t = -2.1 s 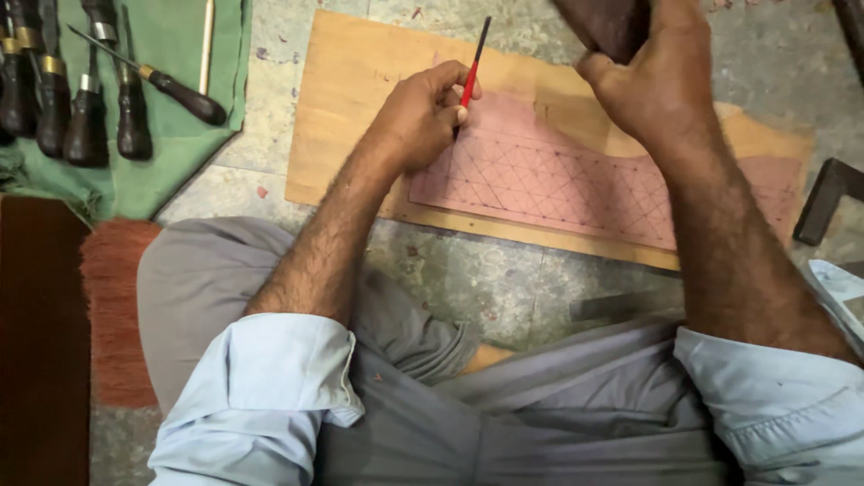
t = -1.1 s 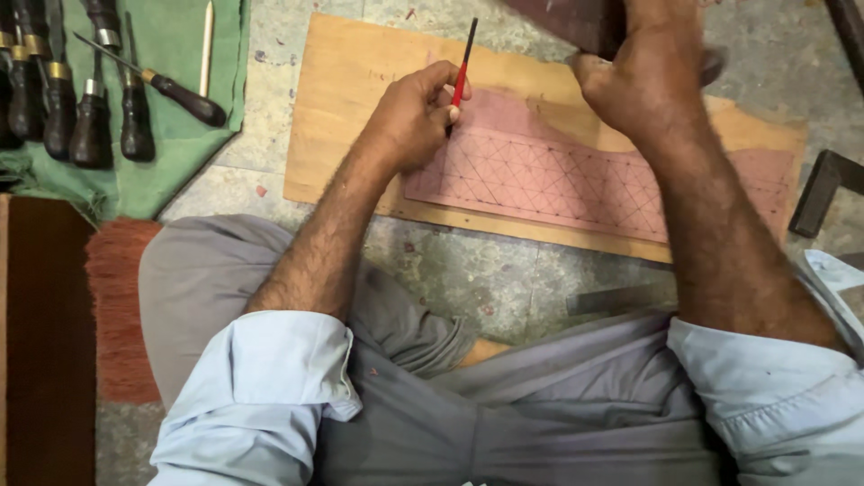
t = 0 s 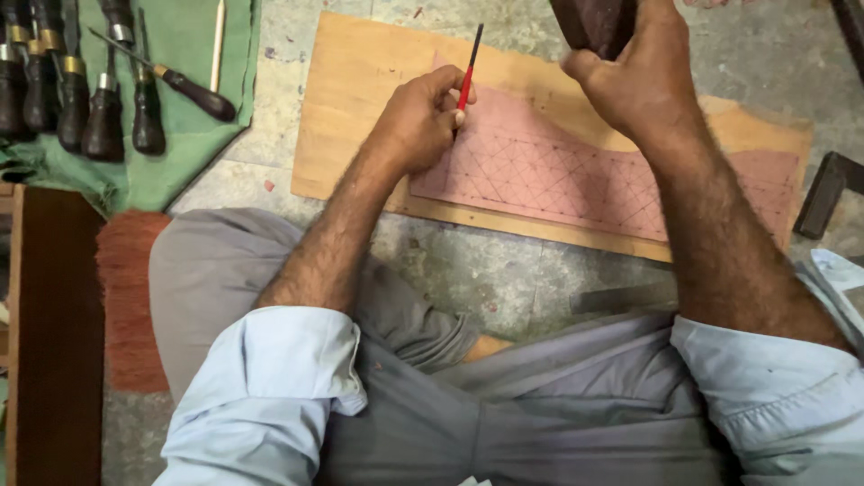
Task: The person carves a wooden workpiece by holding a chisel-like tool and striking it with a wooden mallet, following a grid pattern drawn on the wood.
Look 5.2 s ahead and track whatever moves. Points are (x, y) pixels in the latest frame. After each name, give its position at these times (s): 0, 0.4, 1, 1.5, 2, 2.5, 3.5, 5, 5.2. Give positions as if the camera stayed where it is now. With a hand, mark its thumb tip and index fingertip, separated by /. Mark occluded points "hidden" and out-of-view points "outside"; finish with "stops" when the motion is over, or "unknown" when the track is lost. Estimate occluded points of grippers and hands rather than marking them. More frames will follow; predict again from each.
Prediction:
thin chisel with red grip: (467, 84) (460, 90) (464, 90) (464, 92) (462, 92) (463, 87) (461, 94) (459, 102) (458, 102)
dark wooden mallet: (597, 24) (581, 22) (593, 20) (587, 20) (579, 21) (576, 21) (563, 21) (551, 34) (574, 23)
left hand: (456, 116)/(465, 104) (454, 120)/(462, 109) (455, 121)/(462, 107) (454, 122)/(465, 111) (453, 119)/(465, 106) (457, 118)/(463, 102) (454, 123)/(464, 109) (454, 133)/(464, 115) (453, 132)/(465, 117)
right hand: (579, 61)/outside (572, 59)/outside (573, 66)/outside (569, 70)/outside (565, 64)/outside (568, 56)/outside (557, 62)/outside (555, 67)/outside (554, 72)/outside

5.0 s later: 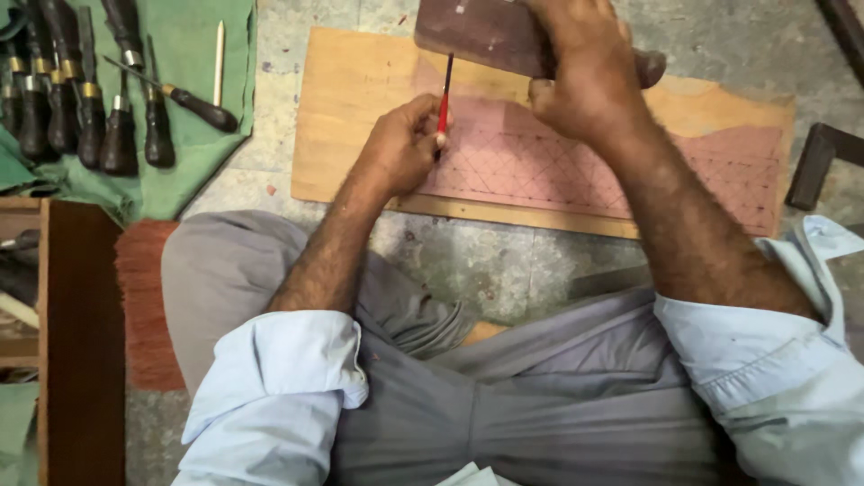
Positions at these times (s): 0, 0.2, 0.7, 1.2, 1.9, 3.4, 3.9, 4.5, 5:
thin chisel with red grip: (443, 109) (443, 109) (438, 117) (443, 121) (435, 128) (444, 130) (416, 139) (352, 82) (376, 96)
dark wooden mallet: (521, 40) (542, 29) (537, 32) (540, 32) (523, 55) (535, 56) (545, 104) (538, 107) (534, 98)
left hand: (440, 139)/(448, 121) (440, 138)/(450, 123) (439, 142)/(446, 130) (440, 147)/(446, 136) (436, 152)/(443, 142) (438, 159)/(449, 151) (418, 168)/(423, 161) (379, 97)/(362, 79) (393, 99)/(380, 95)
right hand: (529, 70)/outside (528, 76)/outside (519, 72)/outside (522, 75)/outside (532, 92)/(538, 1) (539, 105)/(542, 21) (554, 141)/(556, 77) (546, 144)/(555, 92) (538, 144)/(557, 96)

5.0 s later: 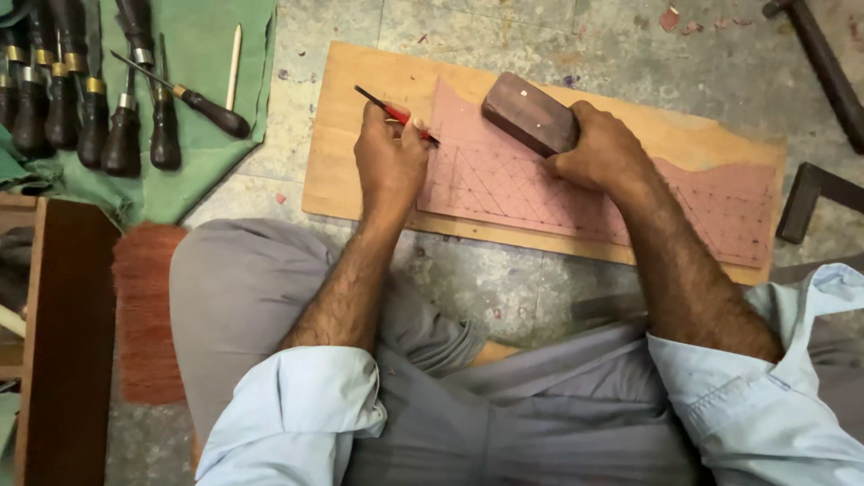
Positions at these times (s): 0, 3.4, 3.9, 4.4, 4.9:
thin chisel with red grip: (398, 116) (412, 122) (421, 125) stops
dark wooden mallet: (549, 126) (409, 31) (410, 22) (418, 31) (426, 41)
left hand: (415, 120)/(403, 114) (428, 124)/(421, 122) (438, 127)/(428, 124) (442, 129)/(433, 131) (444, 126)/(435, 126)
right hand: (551, 170)/(572, 125) (444, 40)/outside (450, 44)/(411, 4) (463, 43)/(423, 10) (460, 36)/(423, 3)

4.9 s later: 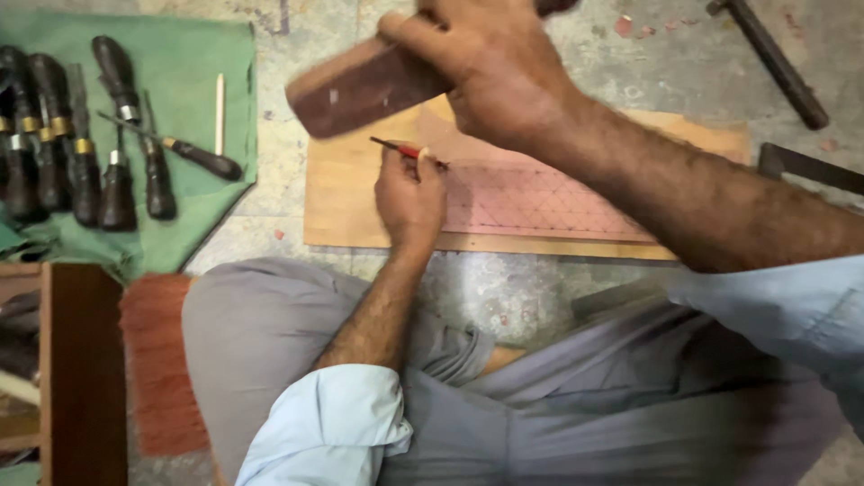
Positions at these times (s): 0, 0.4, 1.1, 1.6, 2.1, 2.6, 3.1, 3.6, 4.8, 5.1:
thin chisel with red grip: (409, 151) (418, 154) (380, 188) (475, 136) (486, 165) (487, 168) (485, 170) (485, 170) (479, 156) (438, 94)
dark wooden mallet: (408, 73) (462, 82) (561, 136) (612, 140) (579, 163) (578, 167) (571, 168) (564, 174) (552, 180) (531, 186)
left hand: (429, 151)/(419, 151) (432, 156)/(423, 154) (399, 184)/(390, 181) (455, 150)/(479, 148) (464, 177)/(485, 179) (465, 180)/(487, 182) (468, 186)/(486, 185) (464, 186)/(483, 187) (460, 171)/(478, 176) (434, 115)/(449, 104)
right hand: (440, 64)/(402, 36) (485, 88)/(456, 48) (559, 184)/(577, 115) (566, 178)/(617, 140) (534, 197)/(583, 149) (529, 202)/(584, 154) (536, 205)/(595, 154) (533, 209)/(587, 160) (525, 216)/(565, 157) (514, 227)/(548, 169)

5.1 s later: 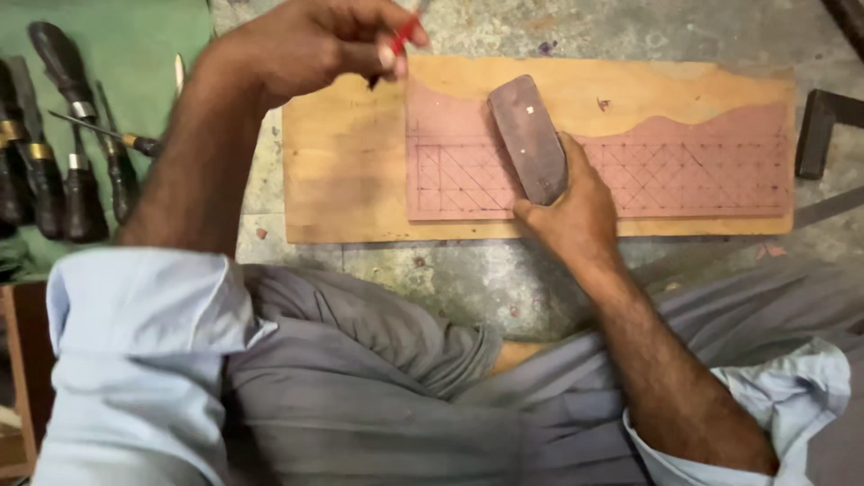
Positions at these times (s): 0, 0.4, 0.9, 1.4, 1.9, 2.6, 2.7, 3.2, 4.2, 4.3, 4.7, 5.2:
thin chisel with red grip: (401, 36) (295, 151) (390, 183) (398, 199) (396, 197) (396, 196) (395, 198) (397, 194) (253, 76) (239, 71) (389, 132) (370, 110)
dark wooden mallet: (536, 155) (564, 169) (525, 231) (464, 314) (478, 269) (477, 265) (479, 278) (475, 272) (554, 140) (567, 135) (553, 144) (549, 154)
left hand: (397, 68)/(418, 50) (312, 156)/(308, 139) (383, 182)/(391, 171) (391, 227)/(413, 202) (391, 217)/(413, 196) (392, 213)/(413, 194) (393, 212)/(413, 193) (390, 210)/(413, 191) (281, 70)/(281, 56) (271, 62)/(270, 48) (395, 143)/(398, 134) (376, 130)/(367, 118)
right hand: (514, 208)/(558, 131) (529, 205)/(562, 152) (540, 289)/(546, 197) (479, 334)/(465, 267) (490, 305)/(491, 239) (496, 303)/(500, 242) (494, 303)/(498, 243) (490, 306)/(496, 240) (538, 197)/(578, 147) (545, 188)/(586, 143) (539, 196)/(580, 153) (535, 206)/(571, 164)

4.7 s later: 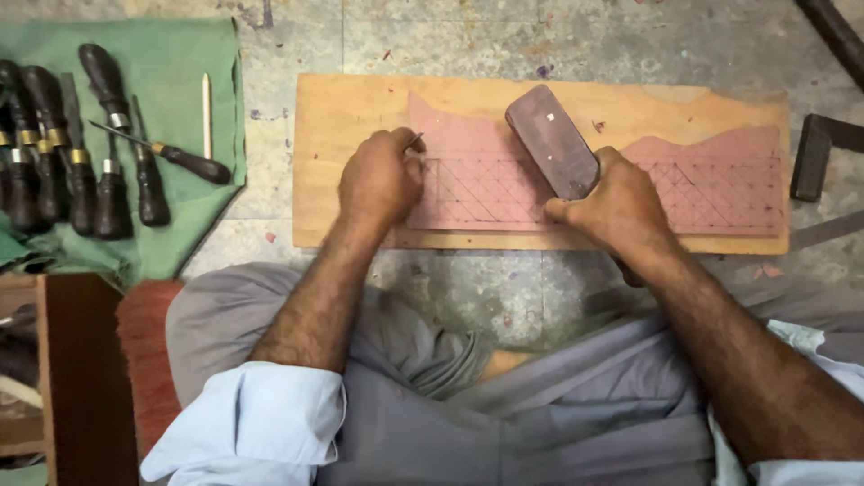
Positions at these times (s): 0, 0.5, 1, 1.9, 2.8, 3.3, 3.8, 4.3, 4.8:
thin chisel with red grip: (408, 146) (390, 125) (404, 121) (423, 194) (423, 202) (425, 197) (424, 193) (426, 188) (369, 175)
dark wooden mallet: (564, 161) (560, 171) (558, 175) (496, 292) (500, 272) (498, 261) (501, 263) (507, 248) (571, 160)
left hand: (413, 157)/(416, 148) (395, 143)/(386, 132) (398, 101)/(401, 97) (411, 226)/(441, 207) (418, 223)/(446, 201) (424, 221)/(447, 197) (423, 215)/(447, 195) (420, 205)/(442, 183) (366, 166)/(345, 146)
right hand: (550, 211)/(590, 170) (546, 220)/(581, 180) (545, 223)/(579, 183) (515, 322)/(516, 256) (509, 309)/(514, 244) (510, 304)/(519, 241) (514, 301)/(522, 240) (519, 287)/(532, 230) (547, 210)/(583, 170)

